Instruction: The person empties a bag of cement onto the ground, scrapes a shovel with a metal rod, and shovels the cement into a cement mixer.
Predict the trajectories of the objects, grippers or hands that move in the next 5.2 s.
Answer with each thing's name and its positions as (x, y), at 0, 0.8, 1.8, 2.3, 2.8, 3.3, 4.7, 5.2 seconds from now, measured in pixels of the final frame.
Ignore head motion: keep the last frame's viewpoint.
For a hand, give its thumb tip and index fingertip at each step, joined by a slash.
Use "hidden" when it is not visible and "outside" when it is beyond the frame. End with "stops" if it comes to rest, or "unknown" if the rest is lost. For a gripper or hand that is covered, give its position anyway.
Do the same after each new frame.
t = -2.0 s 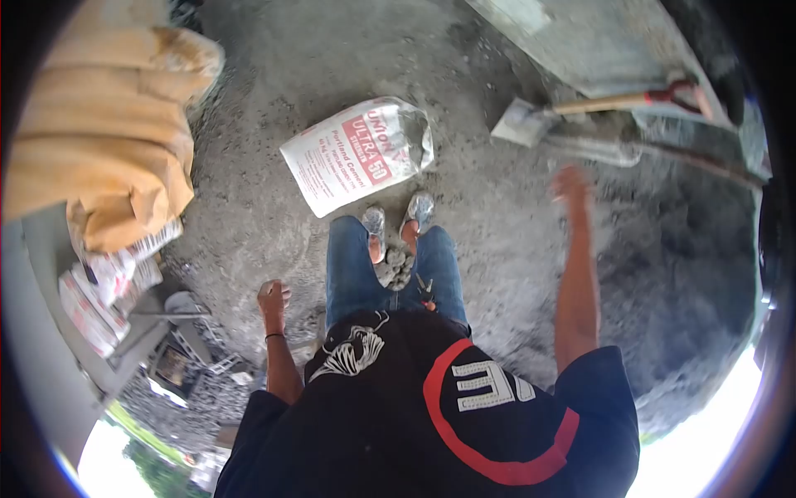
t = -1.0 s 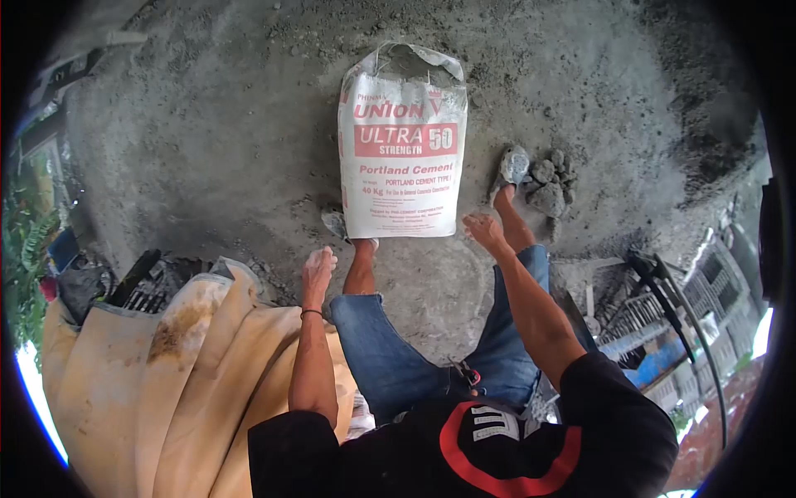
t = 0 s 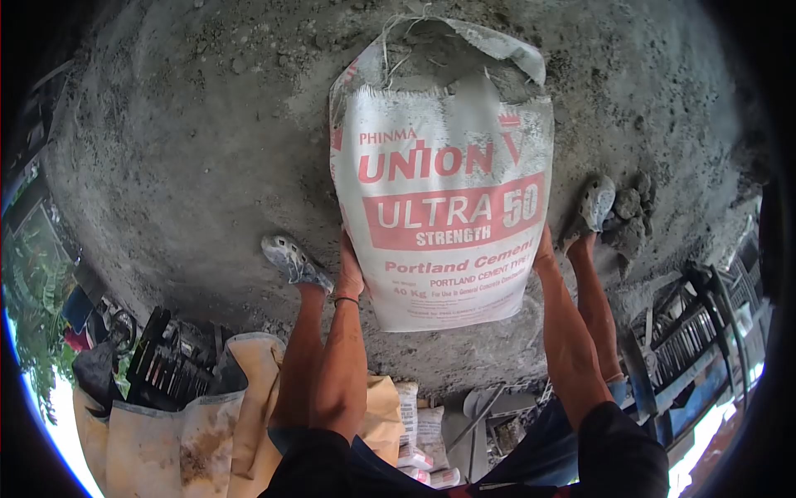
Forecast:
white and red cement bag: (442, 193) (571, 338) (484, 260) (475, 244) (476, 208) (484, 202) (492, 224) (479, 218)
left hand: (346, 230)/(359, 218) (351, 322)/(360, 300) (361, 279)/(367, 271) (366, 281)/(383, 278) (380, 262)/(388, 253) (379, 248)/(392, 237) (379, 251)/(385, 247) (382, 218)/(387, 228)
right hand: (537, 210)/(517, 205) (612, 305)/(567, 304) (569, 284)/(548, 285) (585, 275)/(580, 262) (563, 234)/(545, 238) (567, 217)/(544, 207) (573, 219)/(555, 230) (585, 192)/(558, 197)

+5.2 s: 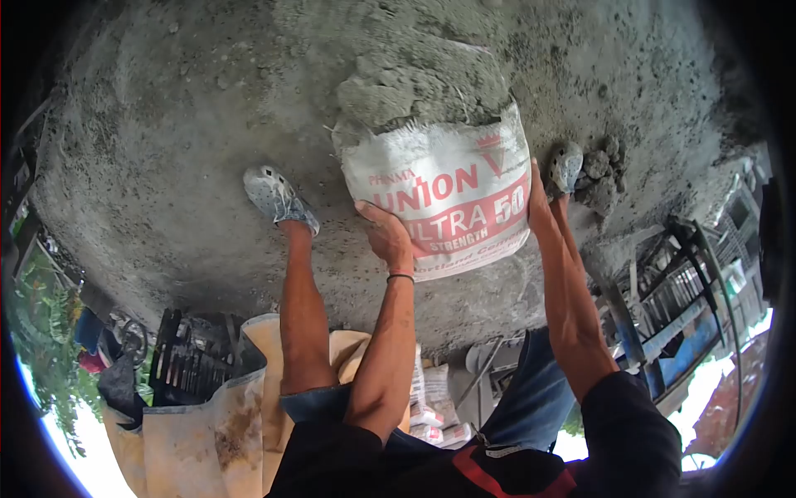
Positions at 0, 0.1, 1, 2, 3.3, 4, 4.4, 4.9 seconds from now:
white and red cement bag: (442, 193) (437, 194) (443, 212) (437, 207) (443, 194) (457, 195) (464, 234) (448, 203)
left hand: (360, 203)/(366, 207) (358, 198)/(372, 209) (361, 235)/(365, 220) (354, 202)/(359, 216) (381, 152)/(371, 193) (368, 195)/(378, 211) (363, 254)/(375, 256) (348, 171)/(353, 173)
right hand: (542, 160)/(520, 164) (538, 174)/(522, 174) (532, 199)/(515, 219) (522, 193)/(514, 206) (517, 171)/(511, 181) (542, 166)/(542, 188) (562, 210)/(552, 230) (534, 152)/(522, 156)

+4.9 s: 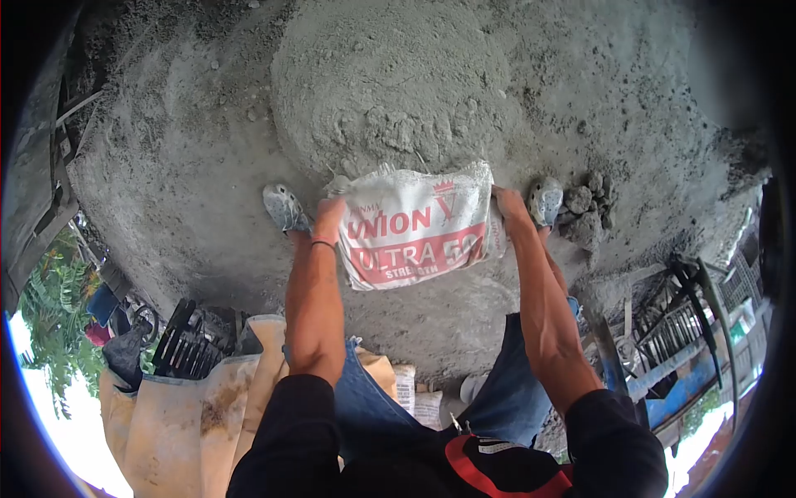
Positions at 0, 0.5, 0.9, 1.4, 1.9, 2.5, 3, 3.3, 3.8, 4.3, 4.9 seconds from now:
white and red cement bag: (417, 228) (423, 256) (427, 248) (412, 253) (424, 242) (426, 236) (423, 242) (419, 245) (421, 251) (415, 268) (420, 263)
left hand: (342, 196)/(347, 199) (340, 244)/(355, 239) (328, 265)/(336, 245) (320, 243)/(331, 230) (357, 202)/(360, 208) (372, 192)/(370, 198) (337, 214)/(348, 213) (335, 226)/(348, 223) (331, 247)/(346, 248) (344, 255)/(348, 257) (332, 243)/(335, 235)
right hand: (491, 185)/(482, 190) (505, 212)/(500, 223) (502, 196)/(494, 209) (505, 223)/(500, 231) (498, 218)/(495, 229) (488, 186)/(488, 197) (526, 173)/(519, 183) (519, 180)/(504, 184) (508, 196)/(503, 212) (488, 208)/(480, 219) (515, 221)/(510, 225)

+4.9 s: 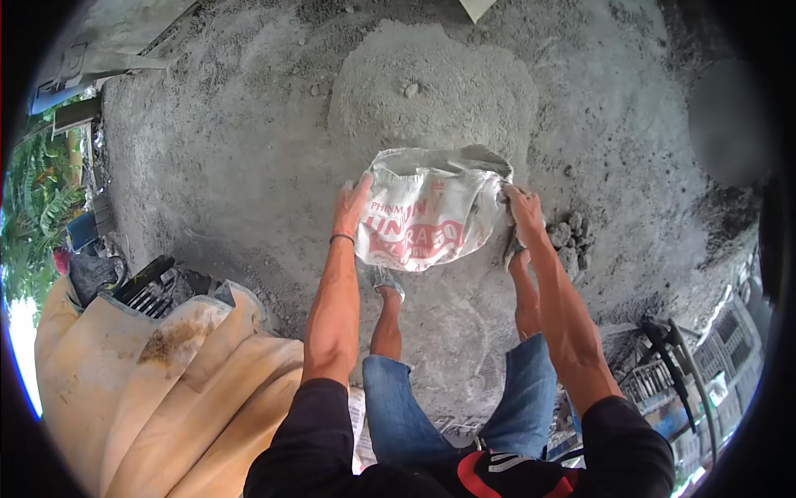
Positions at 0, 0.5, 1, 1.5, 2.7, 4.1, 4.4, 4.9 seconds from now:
white and red cement bag: (429, 209) (427, 210) (424, 217) (427, 214) (430, 283) (301, 376) (310, 383) (310, 383)
left hand: (365, 175)/(363, 181) (395, 155)/(386, 162) (378, 177)/(374, 183) (375, 180)/(370, 188) (392, 355)/(404, 350) (303, 407)/(302, 406) (322, 424)/(327, 423) (406, 443)/(433, 421)
right hand: (507, 186)/(502, 193) (504, 180)/(499, 192) (504, 182)/(500, 192) (507, 193)/(500, 203) (505, 271)/(500, 268) (293, 413)/(301, 406) (527, 404)/(529, 406) (629, 440)/(612, 433)

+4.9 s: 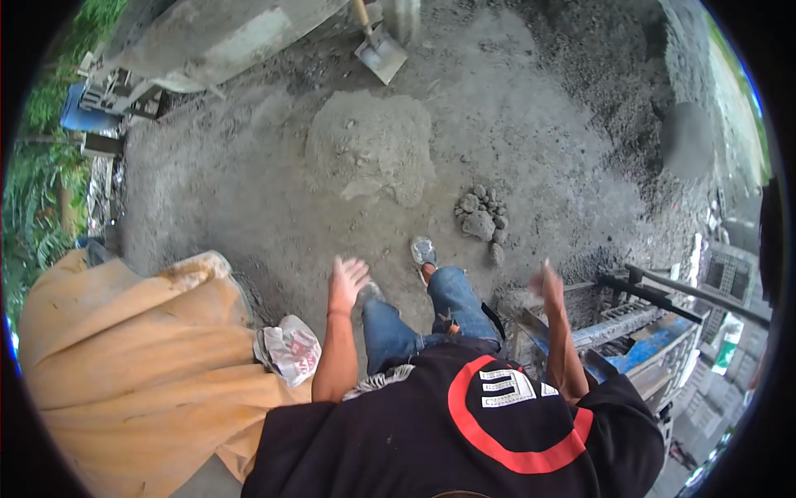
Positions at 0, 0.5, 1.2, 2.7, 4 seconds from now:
shovel with wooden shaft and red handle: (362, 15) (362, 15) (362, 15) (441, 23) (477, 123)
left hand: (335, 259)/(357, 259) (390, 75)/(419, 82) outside (520, 29)/(515, 31) (536, 180)/(534, 176)
right hand: (547, 264)/(534, 277) (409, 104)/(401, 97) outside outside (645, 123)/(638, 154)

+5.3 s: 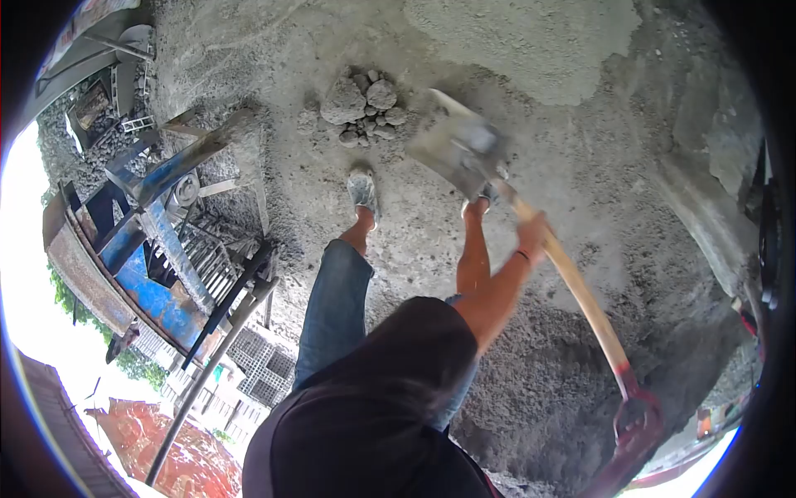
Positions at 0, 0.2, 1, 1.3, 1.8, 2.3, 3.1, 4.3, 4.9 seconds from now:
shovel with wooden shaft and red handle: (553, 249) (460, 195) (497, 298) (404, 255) hidden (33, 212) (136, 233) (94, 154) (169, 123)
bunch of hardened cement lumps: (359, 107) (344, 108) (381, 109) (364, 70) hidden hidden hidden hidden hidden
left hand: (540, 212)/(541, 221) (438, 152)/(439, 156) (509, 254)/(504, 258) (470, 212)/(473, 237) unknown
right hand: (644, 404)/(651, 395) (581, 312)/(585, 307) (600, 420)/(599, 414) (458, 396)/(451, 369) unknown

